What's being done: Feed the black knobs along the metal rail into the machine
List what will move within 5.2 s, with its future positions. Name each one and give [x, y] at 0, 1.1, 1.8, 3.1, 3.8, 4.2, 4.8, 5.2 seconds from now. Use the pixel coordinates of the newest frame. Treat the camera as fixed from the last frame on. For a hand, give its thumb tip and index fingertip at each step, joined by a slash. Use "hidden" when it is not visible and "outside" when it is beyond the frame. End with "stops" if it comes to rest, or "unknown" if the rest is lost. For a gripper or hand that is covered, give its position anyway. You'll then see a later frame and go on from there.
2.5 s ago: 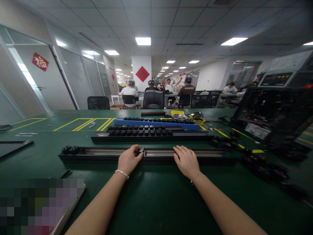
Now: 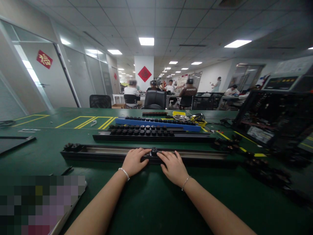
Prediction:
black knob: [154, 152] [157, 152] [165, 152] [175, 152] [178, 152] [180, 152] [184, 152] [189, 152]
right hand: [163, 164]/[157, 154] [164, 165]/[159, 156] [168, 161]/[166, 157] [173, 153]/[177, 155] [177, 152]/[178, 150] [179, 153]/[179, 149] [183, 153]/[183, 150] [187, 153]/[187, 149]

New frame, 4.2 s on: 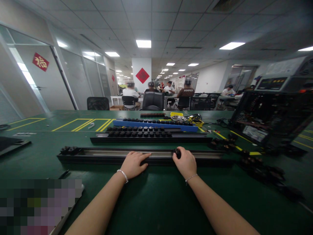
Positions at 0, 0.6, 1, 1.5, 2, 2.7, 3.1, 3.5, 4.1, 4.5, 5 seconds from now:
black knob: [178, 153] [182, 153] [186, 153] [190, 152] [195, 152] [201, 151] [202, 151] [203, 151] [206, 151] [208, 152] [211, 152]
right hand: [176, 153]/[177, 150] [180, 153]/[180, 150] [184, 153]/[184, 149] [189, 153]/[189, 149] [194, 153]/[193, 149] [200, 153]/[199, 149] [201, 153]/[200, 149] [201, 152]/[201, 149] [204, 152]/[204, 149] [207, 152]/[207, 149] [209, 152]/[210, 149]

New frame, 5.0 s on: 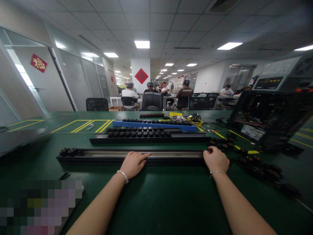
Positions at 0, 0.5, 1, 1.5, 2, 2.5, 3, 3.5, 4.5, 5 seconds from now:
black knob: [210, 151] [214, 151] [217, 151] [220, 151] [224, 152] [227, 152] [230, 153] [233, 153] [234, 155] [234, 156]
left hand: [145, 160]/[150, 154] [145, 161]/[149, 154] [145, 160]/[150, 154] [145, 160]/[149, 154] [145, 160]/[150, 154] [145, 161]/[150, 154] [145, 160]/[149, 154] [144, 161]/[149, 154] [144, 160]/[149, 154] [139, 152]/[141, 147]
right hand: [208, 152]/[209, 149] [211, 151]/[213, 149] [214, 151]/[218, 149] [216, 151]/[221, 149] [221, 152]/[225, 150] [224, 153]/[228, 151] [227, 153]/[230, 151] [230, 153]/[233, 151] unknown

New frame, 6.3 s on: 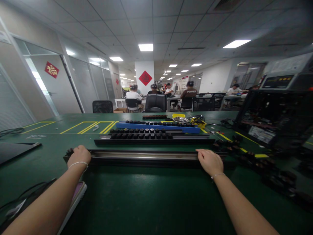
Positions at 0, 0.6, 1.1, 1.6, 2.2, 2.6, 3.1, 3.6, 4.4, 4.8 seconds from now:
black knob: hidden [90, 153] [94, 153] [99, 153] [105, 152] [110, 152] [115, 152] [119, 153] [125, 152] [127, 153]
left hand: [88, 150]/[83, 150] [92, 152]/[86, 150] [98, 151]/[92, 149] [102, 152]/[95, 148] [108, 151]/[103, 149] [112, 151]/[108, 149] [117, 151]/[112, 149] [121, 152]/[116, 150] [128, 152]/[124, 150] [131, 153]/[126, 150]

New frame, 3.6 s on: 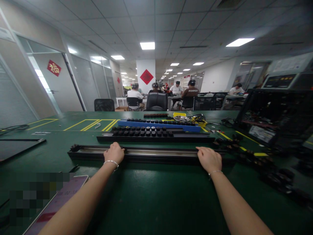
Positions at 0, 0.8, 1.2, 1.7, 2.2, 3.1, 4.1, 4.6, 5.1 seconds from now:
black knob: [121, 149] [127, 148] [129, 149] [132, 149] [135, 149] [139, 150] [144, 151] [147, 150] [149, 150]
left hand: [122, 148]/[118, 146] [130, 149]/[125, 146] [132, 149]/[128, 147] [135, 149]/[129, 148] [137, 150]/[132, 148] [141, 150]/[136, 148] [145, 151]/[140, 147] [145, 152]/[143, 148] [144, 152]/[145, 149]
right hand: [201, 151]/[196, 149] [201, 151]/[196, 148] [201, 151]/[196, 148] [201, 151]/[196, 149] [201, 151]/[196, 149] [201, 151]/[197, 149] [167, 157]/[165, 151] [150, 155]/[151, 147] [148, 153]/[150, 148]

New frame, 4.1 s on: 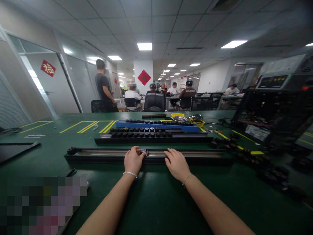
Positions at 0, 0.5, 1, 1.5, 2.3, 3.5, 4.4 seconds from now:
black knob: [144, 152] [146, 152] [148, 152] [150, 151] [154, 152] [162, 152] [167, 152]
left hand: [144, 153]/[139, 148] [145, 154]/[142, 149] [144, 153]/[145, 150] [144, 154]/[146, 150] [146, 155]/[148, 152] [146, 155]/[148, 156] [146, 155]/[148, 156]
right hand: [167, 158]/[164, 152] [150, 156]/[151, 148] [148, 154]/[149, 150] [149, 153]/[150, 150] [153, 152]/[155, 151] [161, 153]/[162, 151] [166, 152]/[167, 152]

